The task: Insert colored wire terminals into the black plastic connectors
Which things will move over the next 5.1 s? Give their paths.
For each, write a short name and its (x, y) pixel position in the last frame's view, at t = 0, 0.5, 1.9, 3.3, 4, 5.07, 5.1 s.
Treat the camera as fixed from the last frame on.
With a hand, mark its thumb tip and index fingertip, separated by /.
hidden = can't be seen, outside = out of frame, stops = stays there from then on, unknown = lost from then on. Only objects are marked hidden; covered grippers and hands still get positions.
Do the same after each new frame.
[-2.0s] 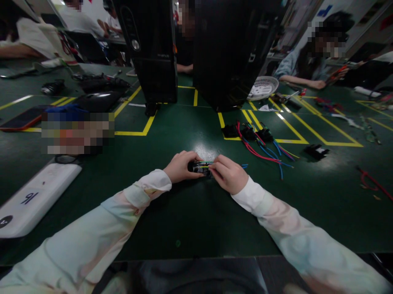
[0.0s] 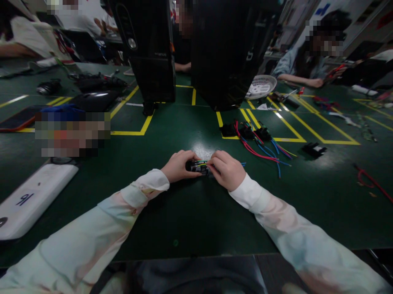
right hand: (210, 166)/(209, 168) (209, 167)/(208, 169) (221, 168)/(221, 165) (217, 168)/(219, 170) stops

